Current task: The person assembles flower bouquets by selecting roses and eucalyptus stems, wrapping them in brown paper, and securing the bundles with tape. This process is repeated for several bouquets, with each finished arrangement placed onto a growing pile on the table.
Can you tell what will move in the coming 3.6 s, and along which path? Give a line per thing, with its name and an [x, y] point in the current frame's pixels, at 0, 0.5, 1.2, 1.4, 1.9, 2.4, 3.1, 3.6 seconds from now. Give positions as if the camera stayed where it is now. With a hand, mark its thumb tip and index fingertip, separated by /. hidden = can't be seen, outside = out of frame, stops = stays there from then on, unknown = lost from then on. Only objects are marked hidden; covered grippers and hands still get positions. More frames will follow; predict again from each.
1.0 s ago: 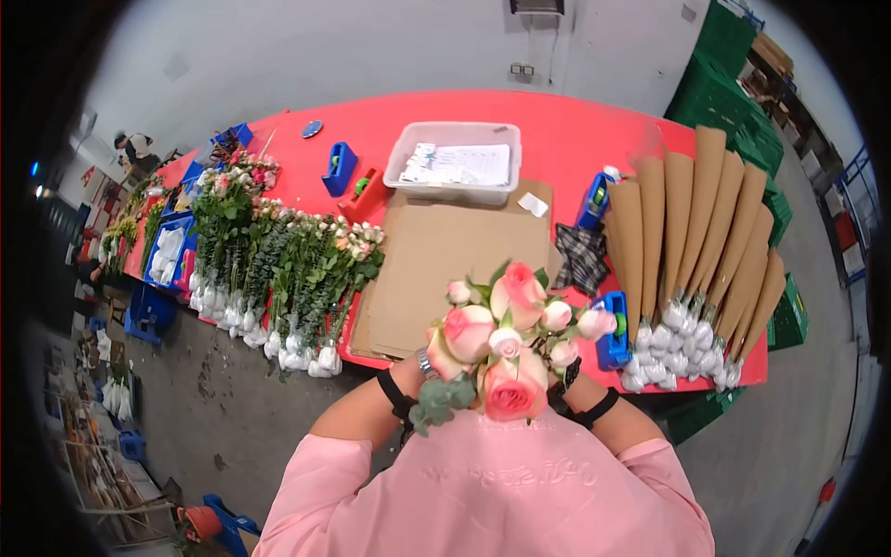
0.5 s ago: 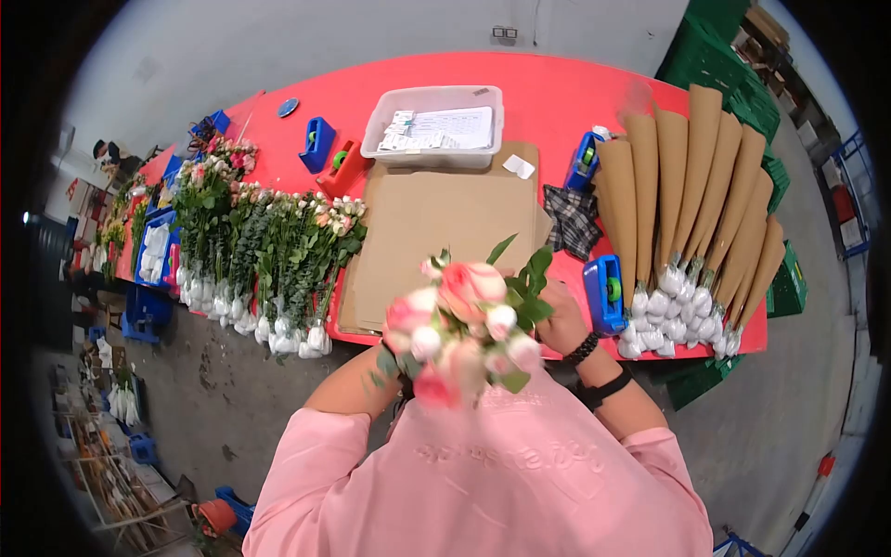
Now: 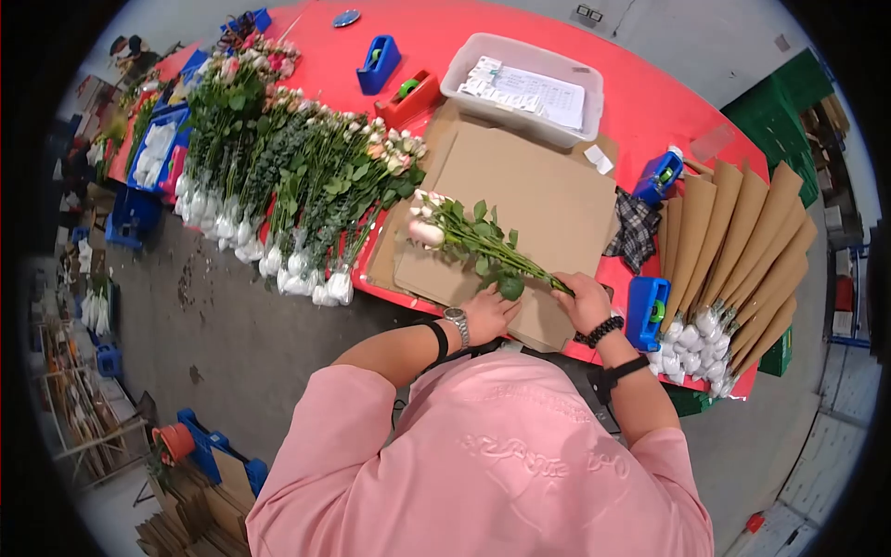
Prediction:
bouquet of pink roses and eucalyptus: [487, 246] [489, 265] [541, 265] [535, 290] [531, 331] [543, 351] [566, 365] [572, 357]
brown wrapping paper sheet: [515, 216] [505, 217] [532, 243] [533, 274] [551, 319] [559, 322] [589, 360] [587, 357]
left hand: [503, 323]/[518, 304] [499, 292]/[501, 286] [538, 277]/[547, 254] [516, 298]/[525, 279] [516, 346]/[517, 329] [534, 362]/[532, 340] [561, 381]/[554, 361] [569, 370]/[567, 350]
right hand: [557, 296]/[558, 278] [560, 300]/[554, 283] [536, 290]/[552, 275] [546, 305]/[559, 291] [543, 334]/[549, 330] [553, 369]/[559, 361] [576, 382]/[583, 368] [658, 341]/[659, 339]

